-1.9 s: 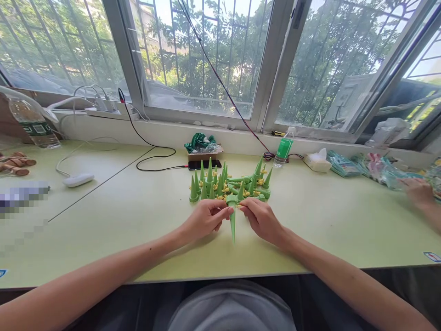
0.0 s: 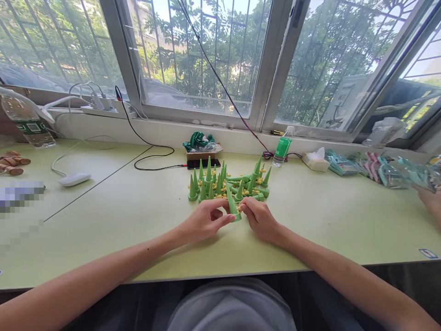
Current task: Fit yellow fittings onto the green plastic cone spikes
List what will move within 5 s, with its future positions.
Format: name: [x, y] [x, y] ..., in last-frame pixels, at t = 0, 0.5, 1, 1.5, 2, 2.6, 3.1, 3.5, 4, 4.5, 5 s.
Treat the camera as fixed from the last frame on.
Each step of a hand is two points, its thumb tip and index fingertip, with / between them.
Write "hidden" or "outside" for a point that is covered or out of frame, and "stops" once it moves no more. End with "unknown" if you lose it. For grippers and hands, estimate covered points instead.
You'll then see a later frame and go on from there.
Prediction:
green plastic cone spike: [234, 208] [232, 204] [232, 206] [234, 216] [233, 213] [236, 204] [233, 214] [232, 211] [233, 212] [238, 211] [236, 217]
left hand: [236, 216]/[232, 219] [233, 211]/[233, 208] [231, 199]/[229, 228] [237, 211]/[224, 224] [235, 215]/[226, 215] [232, 209]/[232, 199] [232, 204]/[229, 225] [238, 216]/[232, 219] [231, 216]/[239, 209] [234, 203]/[230, 226] [237, 214]/[227, 220]

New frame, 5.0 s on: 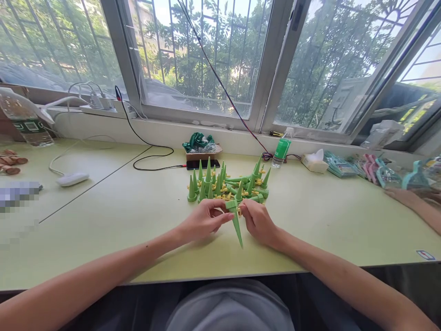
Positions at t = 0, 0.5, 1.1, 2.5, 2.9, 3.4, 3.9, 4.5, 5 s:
green plastic cone spike: [235, 218] [236, 212] [231, 208] [230, 209] [226, 209] [229, 208] [219, 199] [216, 197] [216, 203]
left hand: [236, 215]/[227, 221] [227, 216]/[239, 208] [233, 211]/[229, 214] [232, 204]/[232, 197] [237, 212]/[236, 206] [231, 208]/[231, 207] [223, 204]/[213, 213] [221, 202]/[216, 206] [231, 229]/[224, 239]
right hand: [242, 206]/[245, 219] [244, 207]/[245, 220] [240, 206]/[242, 217] [238, 204]/[243, 217] [238, 202]/[250, 217] [237, 203]/[248, 217] [244, 198]/[247, 210] [240, 204]/[236, 203] [236, 210]/[231, 210]

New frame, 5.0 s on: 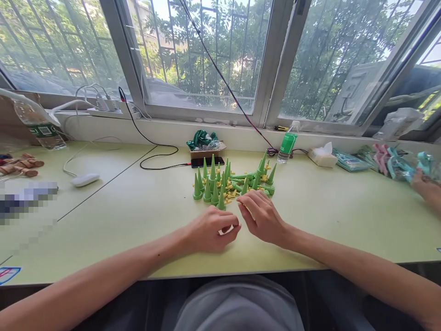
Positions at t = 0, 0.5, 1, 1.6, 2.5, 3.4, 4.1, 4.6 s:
left hand: [237, 225]/[230, 235] [238, 234]/[226, 244] [239, 235]/[226, 244] [237, 224]/[223, 235] [226, 197]/[221, 192] [227, 198]/[220, 206] [227, 201]/[218, 209] [226, 203]/[218, 210]
right hand: [241, 207]/[236, 207] [237, 194]/[231, 194] [235, 197]/[228, 196] [239, 205]/[233, 201] [237, 207]/[234, 204] [246, 204]/[239, 210] [239, 197]/[231, 202] [239, 194]/[236, 197]

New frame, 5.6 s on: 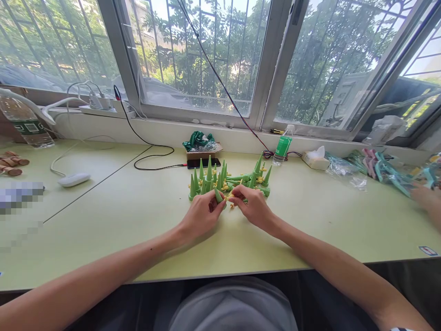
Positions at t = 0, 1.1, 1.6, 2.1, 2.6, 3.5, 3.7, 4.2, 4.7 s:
right hand: [230, 198]/[233, 200] [230, 200]/[229, 202] [229, 201]/[233, 203] [229, 202]/[231, 203] [232, 200]/[229, 202] [229, 201]/[231, 202] [230, 202]/[230, 202] [231, 202]/[234, 206] [231, 201]/[238, 210]

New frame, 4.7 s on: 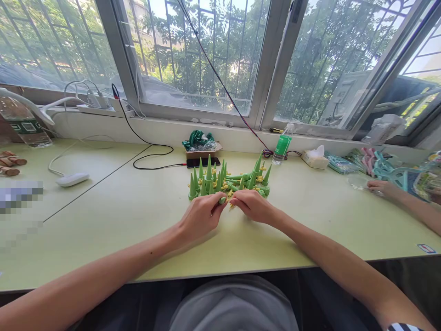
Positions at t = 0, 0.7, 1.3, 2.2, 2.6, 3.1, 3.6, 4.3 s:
right hand: [231, 200]/[237, 209] [230, 203]/[234, 205] [231, 199]/[235, 208] [229, 201]/[231, 204] [230, 201]/[230, 203] [230, 202]/[228, 200] stops

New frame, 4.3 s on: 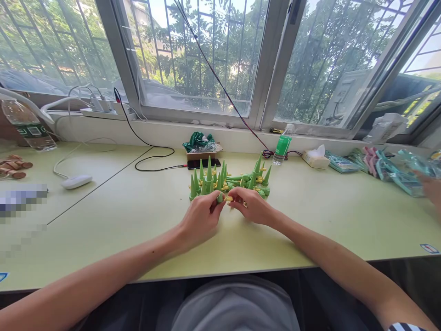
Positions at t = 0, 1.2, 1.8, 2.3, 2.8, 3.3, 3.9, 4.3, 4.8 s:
left hand: [224, 203]/[224, 204] [225, 205]/[224, 209] [224, 204]/[224, 206] [225, 206]/[219, 212] [226, 205]/[223, 210] [227, 204]/[229, 204] stops
right hand: [229, 203]/[229, 200] [230, 202]/[232, 208] [229, 204]/[231, 203] [230, 204]/[234, 209] [231, 202]/[240, 211] [229, 201]/[232, 207] stops

